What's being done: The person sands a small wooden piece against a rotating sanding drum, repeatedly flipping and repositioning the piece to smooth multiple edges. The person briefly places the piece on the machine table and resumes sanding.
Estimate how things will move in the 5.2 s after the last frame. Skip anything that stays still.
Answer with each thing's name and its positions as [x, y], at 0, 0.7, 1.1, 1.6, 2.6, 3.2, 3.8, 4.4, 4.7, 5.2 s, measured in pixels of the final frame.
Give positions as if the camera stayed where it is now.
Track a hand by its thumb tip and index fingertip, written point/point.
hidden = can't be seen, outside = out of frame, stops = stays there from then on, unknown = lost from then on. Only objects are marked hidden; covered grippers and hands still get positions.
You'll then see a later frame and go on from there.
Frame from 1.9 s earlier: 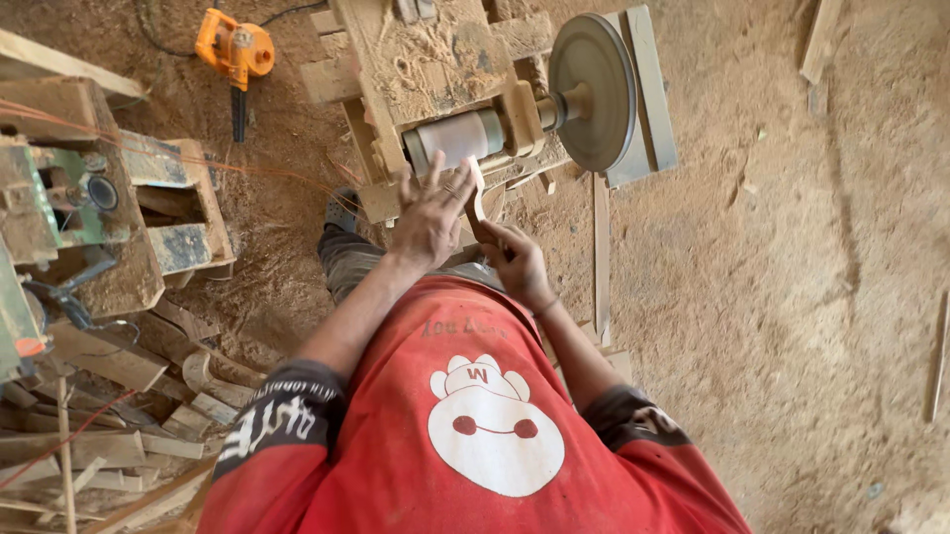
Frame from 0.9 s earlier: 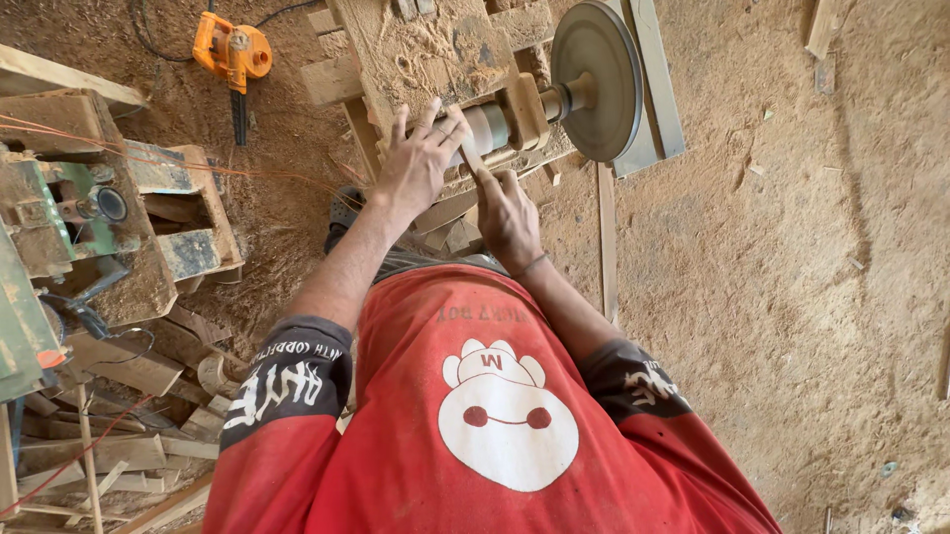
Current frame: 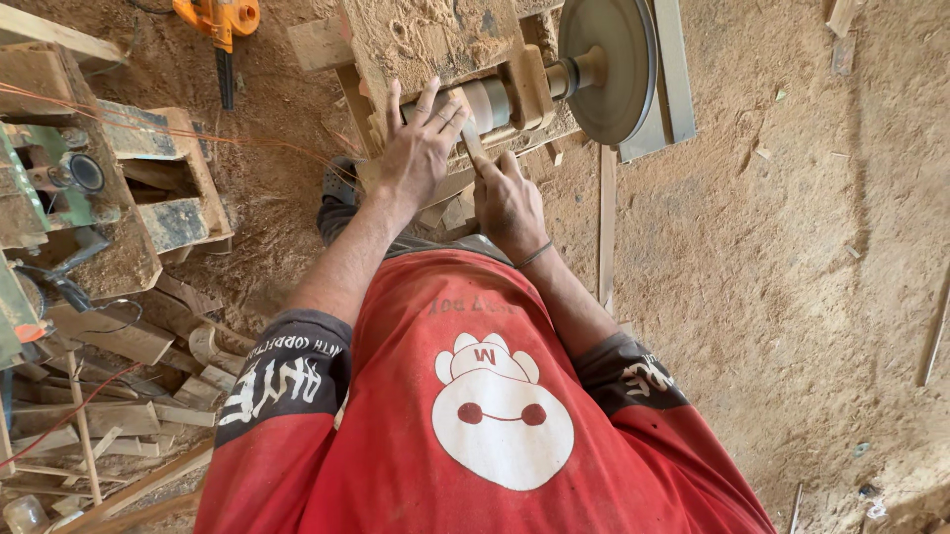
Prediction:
small curved wooden piece: [472, 141] [474, 157] [477, 163] [470, 133] [483, 175] [498, 175] [491, 187] [491, 165] [471, 135] [466, 99]
left hand: [434, 128]/[460, 106] [445, 156]/[468, 127] [455, 168]/[470, 131] [445, 119]/[459, 103] [459, 190]/[478, 146] [482, 179]/[483, 144] [468, 146]/[477, 143] [448, 137]/[447, 111] [432, 132]/[457, 105] [454, 109]/[458, 56]
right hand: [478, 178]/[476, 162] [479, 199]/[477, 172] [477, 199]/[476, 173] [476, 167]/[475, 157] [486, 205]/[482, 182] [530, 210]/[510, 213] [527, 213]/[511, 222] [530, 206]/[503, 192] [493, 173]/[488, 154] [470, 134]/[472, 112]

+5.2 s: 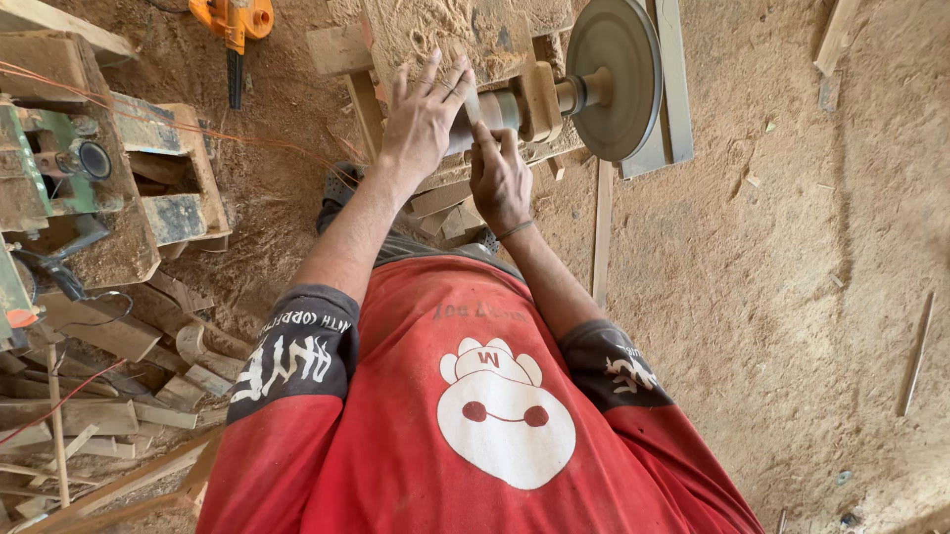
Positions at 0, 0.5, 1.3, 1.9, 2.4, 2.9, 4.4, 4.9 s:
small curved wooden piece: [473, 111] [478, 122] [481, 146] [481, 163] [484, 181] [469, 103] [466, 90] [472, 109]
left hand: [461, 120]/[468, 70] [445, 120]/[474, 88] [447, 139]/[477, 117] [453, 161]/[479, 134] [452, 181]/[480, 148] [459, 88]/[464, 67] [469, 71]/[459, 44] [471, 93]/[465, 73]
right hand: [476, 145]/[479, 123] [478, 159]/[483, 138] [486, 183]/[486, 168] [484, 204]/[482, 178] [485, 212]/[483, 188] [473, 144]/[478, 141] [474, 148]/[478, 128] [478, 159]/[482, 143]

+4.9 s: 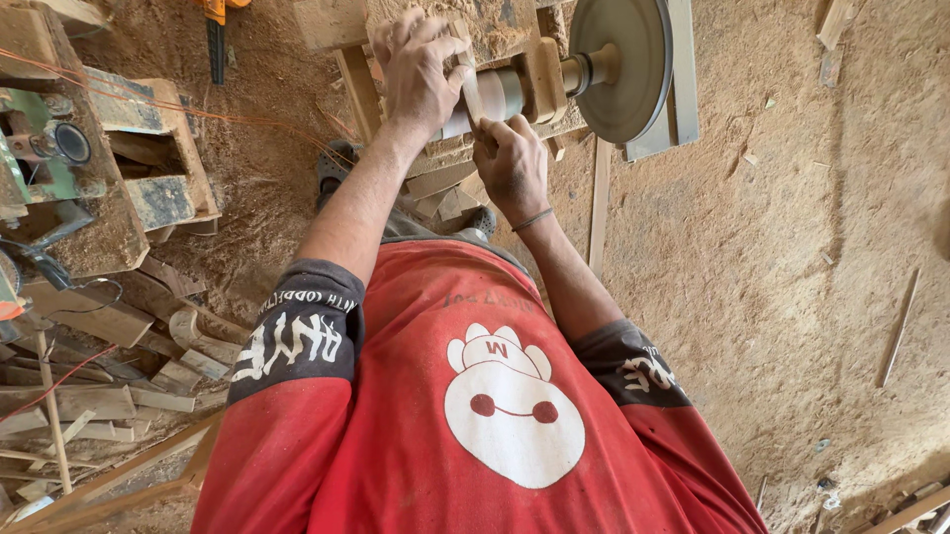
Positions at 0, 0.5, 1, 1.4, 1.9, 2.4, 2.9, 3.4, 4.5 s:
small curved wooden piece: [471, 86] [477, 105] [474, 123] [458, 70] [452, 56] [456, 69] [464, 87] [469, 107] [501, 159]
left hand: [469, 69]/[463, 47] [473, 81]/[469, 77] [471, 98]/[466, 99] [460, 45]/[460, 43] [454, 26]/[451, 10] [456, 39]/[451, 20] [463, 66]/[456, 52] [465, 74]/[460, 84] [490, 199]/[481, 162]
right hand: [477, 139]/[481, 123] [482, 156]/[485, 137] [485, 177]/[488, 157] [464, 133]/[473, 110] [456, 110]/[462, 87] [464, 121]/[468, 101] [469, 138]/[477, 118] [474, 155]/[480, 133] [526, 201]/[511, 182]

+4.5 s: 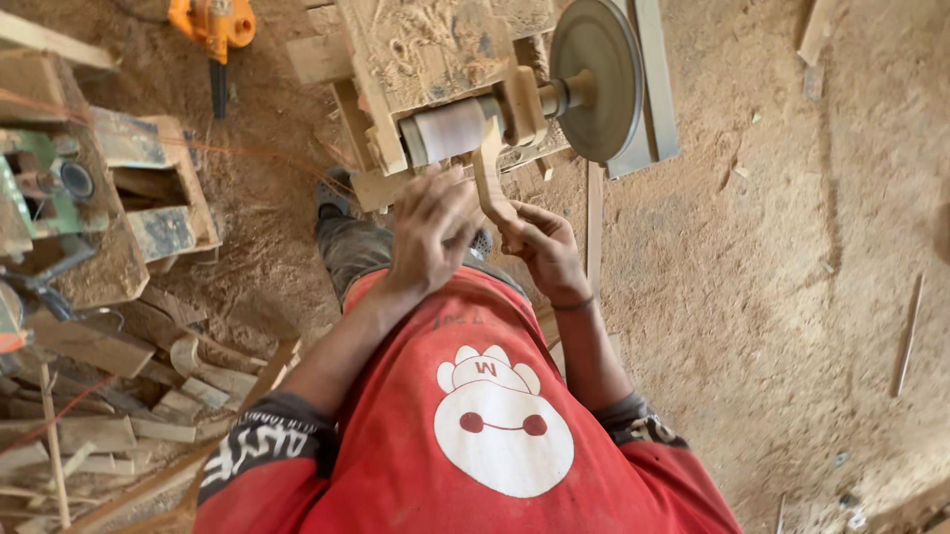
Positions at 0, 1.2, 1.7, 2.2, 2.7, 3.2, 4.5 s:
small curved wooden piece: [490, 181] [455, 109] [448, 104] [453, 114] [454, 126] [457, 141] [464, 170]
left hand: [479, 219]/[469, 184] [455, 114]/[448, 113] [441, 60]/[446, 60] [443, 77]/[451, 78] [450, 92]/[450, 98] [454, 107]/[452, 112] [460, 145]/[461, 148]
right hand: [515, 220]/[500, 202] [467, 174]/[473, 146] [457, 145]/[457, 132] [463, 160]/[462, 145] [465, 172]/[464, 155] [465, 186]/[466, 166] [473, 218]/[470, 200]

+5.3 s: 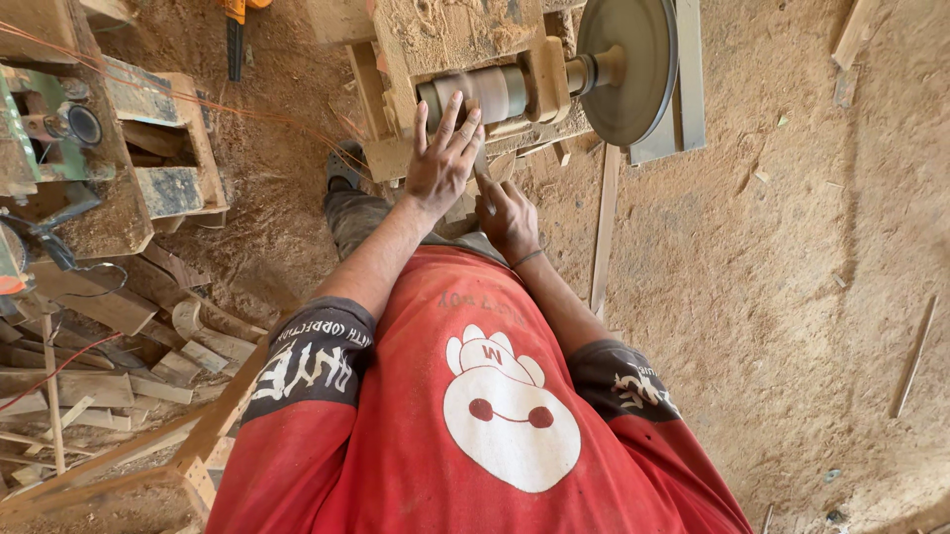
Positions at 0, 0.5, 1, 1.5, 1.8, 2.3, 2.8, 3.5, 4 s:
small curved wooden piece: [479, 157] [483, 172] [475, 134] [476, 147] [478, 154] [479, 157] [495, 177] [500, 163] [487, 131]
left hand: [469, 142]/[480, 127] [472, 156]/[484, 136] [469, 103]/[475, 97] [466, 126]/[473, 118] [474, 136]/[480, 124] [465, 138]/[481, 122] [487, 181]/[491, 149] [487, 172]/[498, 146] [449, 116]/[467, 92]
right hand: [480, 197]/[479, 175] [485, 205]/[483, 188] [482, 171]/[486, 165] [479, 193]/[480, 179] [479, 196]/[479, 183] [480, 196]/[481, 180] [499, 218]/[504, 206] [533, 214]/[507, 209] [504, 171]/[508, 159]

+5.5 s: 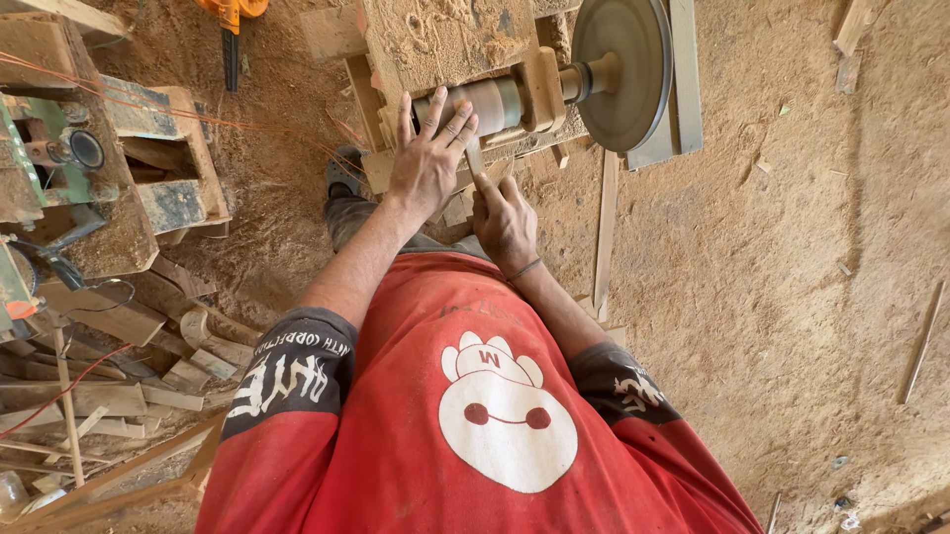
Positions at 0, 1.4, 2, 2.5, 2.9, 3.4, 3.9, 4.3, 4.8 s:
small curved wooden piece: [473, 154] [511, 185] [492, 148] [472, 130] [473, 134] [472, 146] [471, 149] stops
left hand: [442, 144]/[470, 118] [497, 181]/[507, 160] [451, 137]/[447, 108] [433, 121]/[462, 84] [435, 120]/[463, 91] [435, 136]/[463, 106] [436, 143]/[462, 109] [443, 150]/[462, 115] [442, 154]/[465, 114]
right hand: [476, 194]/[479, 176] [539, 220]/[505, 214] [512, 187]/[508, 170] [475, 163]/[474, 148] [475, 170]/[475, 154] [474, 180]/[474, 165] [473, 185]/[475, 166] stops

